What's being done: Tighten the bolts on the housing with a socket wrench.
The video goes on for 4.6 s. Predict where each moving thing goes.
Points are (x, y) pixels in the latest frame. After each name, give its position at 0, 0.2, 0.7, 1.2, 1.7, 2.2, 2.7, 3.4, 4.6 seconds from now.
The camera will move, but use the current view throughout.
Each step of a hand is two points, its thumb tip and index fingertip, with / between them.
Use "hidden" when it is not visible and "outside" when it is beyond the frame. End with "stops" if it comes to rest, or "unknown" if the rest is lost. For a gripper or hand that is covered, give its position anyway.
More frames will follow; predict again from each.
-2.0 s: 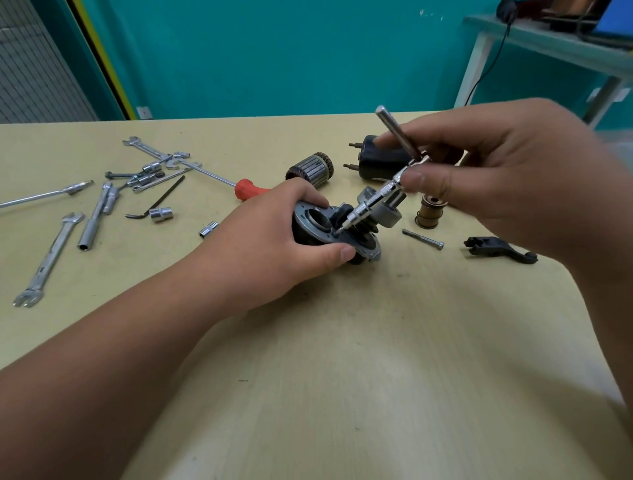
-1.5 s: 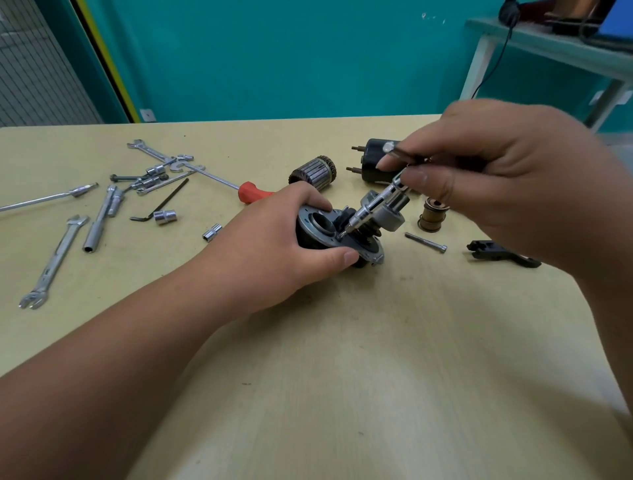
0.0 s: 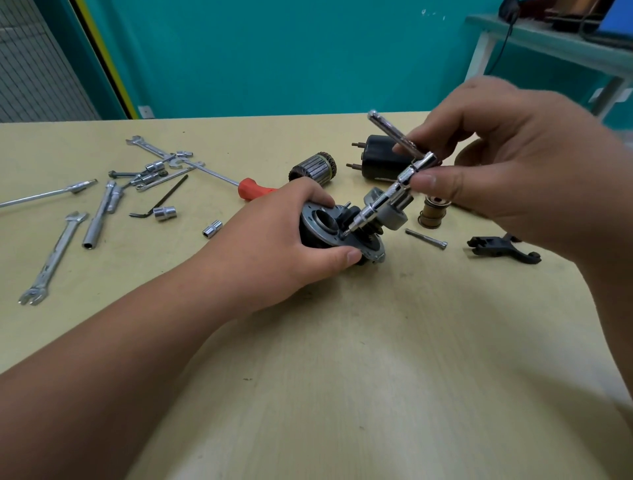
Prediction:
T-handle socket wrench: (404, 181) (406, 185) (406, 182) (403, 187) (408, 189) (405, 181) (404, 178) (393, 189) (397, 176)
right hand: (415, 182)/(393, 150) (408, 187)/(406, 155) (409, 192)/(404, 155) (413, 148)/(385, 123) (408, 138)/(369, 160) (421, 136)/(376, 97) (419, 183)/(381, 149) (393, 157)/(361, 131) (434, 205)/(375, 147)

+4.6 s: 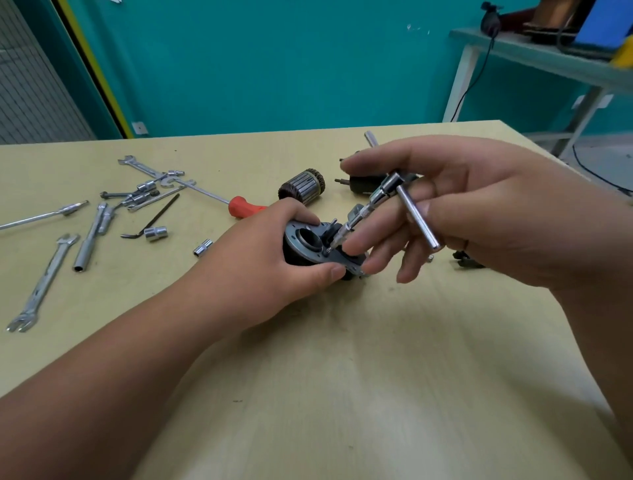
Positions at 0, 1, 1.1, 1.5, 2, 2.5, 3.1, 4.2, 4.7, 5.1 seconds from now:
T-handle socket wrench: (378, 196) (374, 212) (373, 215) (376, 205) (371, 212) (378, 209) (387, 212) (375, 205) (374, 210) (385, 210)
right hand: (415, 223)/(355, 170) (374, 195)/(351, 160) (377, 190)/(352, 157) (383, 166)/(344, 162) (379, 190)/(338, 164) (386, 172)/(354, 156) (390, 163)/(354, 123) (377, 171)/(376, 185) (378, 179)/(367, 192) (391, 154)/(352, 178)

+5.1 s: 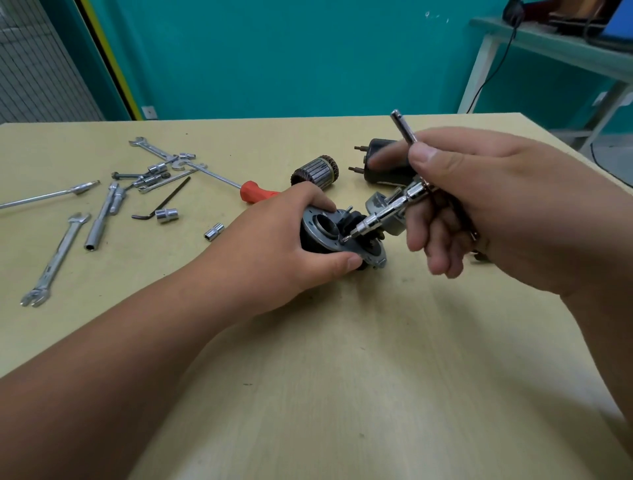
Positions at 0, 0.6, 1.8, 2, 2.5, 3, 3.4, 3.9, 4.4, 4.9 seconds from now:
T-handle socket wrench: (407, 197) (414, 196) (395, 196) (396, 194) (406, 191) (407, 193) (422, 211) (411, 175) (383, 209) (381, 211)
right hand: (417, 138)/(374, 162) (420, 134)/(385, 109) (394, 160)/(365, 121) (390, 151)/(371, 69) (424, 144)/(375, 93) (442, 173)/(377, 169) (440, 230)/(381, 174) (397, 160)/(358, 112) (389, 167)/(377, 182) (383, 172)/(367, 182)

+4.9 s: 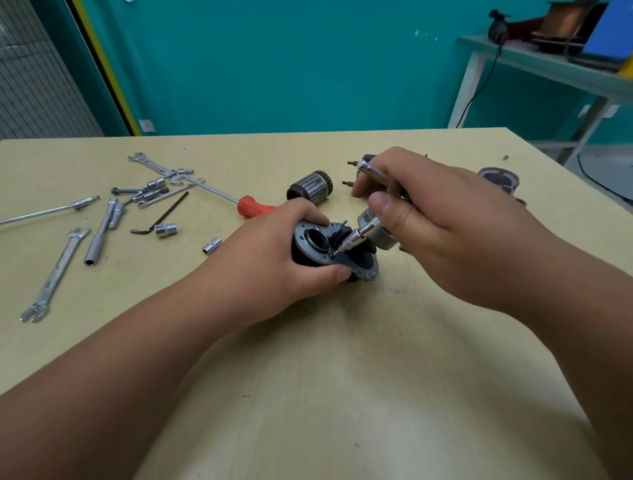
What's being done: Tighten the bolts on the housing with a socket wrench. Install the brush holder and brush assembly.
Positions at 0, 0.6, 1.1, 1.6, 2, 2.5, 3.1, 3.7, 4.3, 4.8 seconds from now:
starter motor housing assembly with solenoid and pinion: (336, 250) (340, 249) (340, 248) (274, 186) (244, 169) (206, 158) (219, 160) (238, 173) (270, 186) (317, 208)
T-handle socket wrench: (373, 226) (382, 220) (389, 213) (412, 199) (373, 273) (359, 258) (372, 275) stops
brass cylindrical plunger with spring: (424, 231) (424, 231) (424, 231) (424, 231) (424, 231) (424, 231) (426, 226) (442, 234) (421, 293) (421, 293)
black plastic fork lever: (490, 260) (490, 260) (490, 260) (490, 260) (490, 260) (490, 260) (490, 260) (490, 260) (490, 261) (474, 263)
left hand: (353, 272)/(334, 226) (359, 272)/(337, 225) (360, 269)/(333, 230) (265, 170)/(259, 183) (223, 153)/(239, 168) (173, 145)/(214, 157) (189, 144)/(217, 159) (209, 152)/(224, 166) (261, 167)/(253, 163) (313, 195)/(295, 175)
right hand: (373, 191)/(359, 200) (386, 182)/(374, 202) (386, 174)/(376, 196) (419, 173)/(401, 185) (361, 286)/(353, 282) (358, 269)/(362, 270) (413, 213)/(422, 212) (427, 228)/(440, 218) (483, 267)/(477, 251) (460, 262)/(456, 258)

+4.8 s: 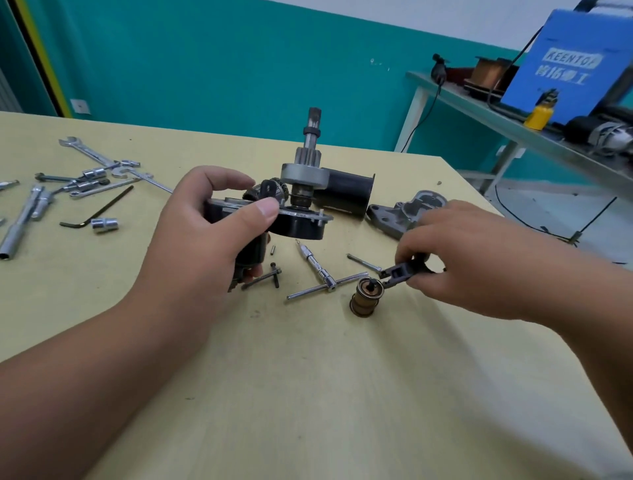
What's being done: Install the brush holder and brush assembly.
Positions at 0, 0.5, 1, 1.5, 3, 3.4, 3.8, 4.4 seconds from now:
starter motor housing assembly with solenoid and pinion: (274, 214) (312, 221) (306, 223) (303, 225) (296, 228) (295, 217) (289, 210) (325, 211)
brass cylindrical plunger with spring: (366, 297) (366, 297) (366, 297) (366, 297) (340, 318) (327, 338) (382, 336) (344, 263)
black plastic fork lever: (405, 270) (384, 267) (360, 276) (346, 273) (353, 302) (331, 318) (358, 270) (362, 238)
left hand: (271, 201)/(254, 181) (305, 212)/(301, 206) (288, 209)/(300, 219) (285, 207)/(299, 222) (284, 214)/(284, 214) (289, 229)/(277, 181) (308, 255)/(283, 166) (312, 274)/(326, 196)
right hand: (397, 270)/(394, 267) (379, 269)/(369, 265) (357, 284)/(351, 278) (336, 268)/(335, 268) (362, 310)/(336, 281) (308, 375)/(307, 297) (361, 345)/(345, 307) (335, 250)/(329, 238)

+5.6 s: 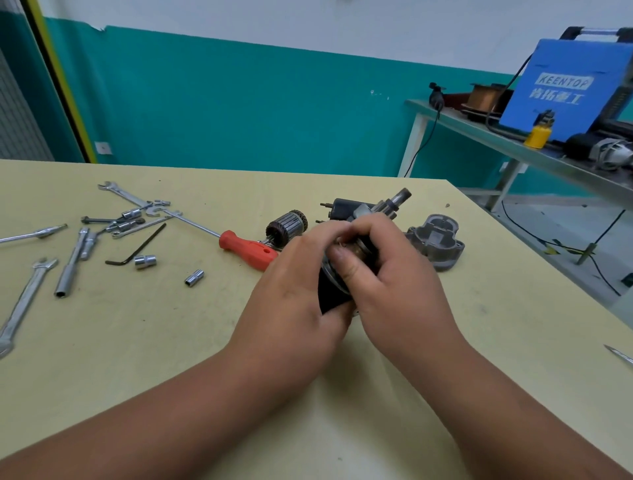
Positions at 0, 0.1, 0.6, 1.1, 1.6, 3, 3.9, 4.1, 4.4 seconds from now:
starter motor housing assembly with solenoid and pinion: (338, 272) (327, 261) (298, 228) (253, 213) (267, 221) (280, 228) (280, 235) (278, 231) (277, 224)
brass cylindrical plunger with spring: (349, 254) (343, 243) (270, 206) (222, 194) (234, 201) (247, 210) (255, 217) (253, 214) (245, 210)
black plastic fork lever: (367, 247) (360, 236) (292, 196) (245, 182) (258, 189) (270, 197) (268, 204) (268, 200) (267, 196)
small metal pin: hidden hidden hidden (298, 278) hidden (284, 185) hidden hidden hidden
left hand: (353, 294)/(351, 218) (358, 287)/(334, 198) (286, 235)/(280, 181) (247, 219)/(235, 176) (254, 230)/(250, 183) (278, 237)/(264, 185) (283, 240)/(272, 196) (280, 239)/(269, 190) (274, 235)/(259, 184)
right hand: (334, 249)/(336, 239) (333, 239)/(325, 218) (382, 245)/(386, 261) (298, 272)/(280, 265) (320, 256)/(323, 254) (292, 183)/(292, 178) (274, 215)/(285, 218) (277, 193)/(280, 193) (289, 181)/(306, 100)

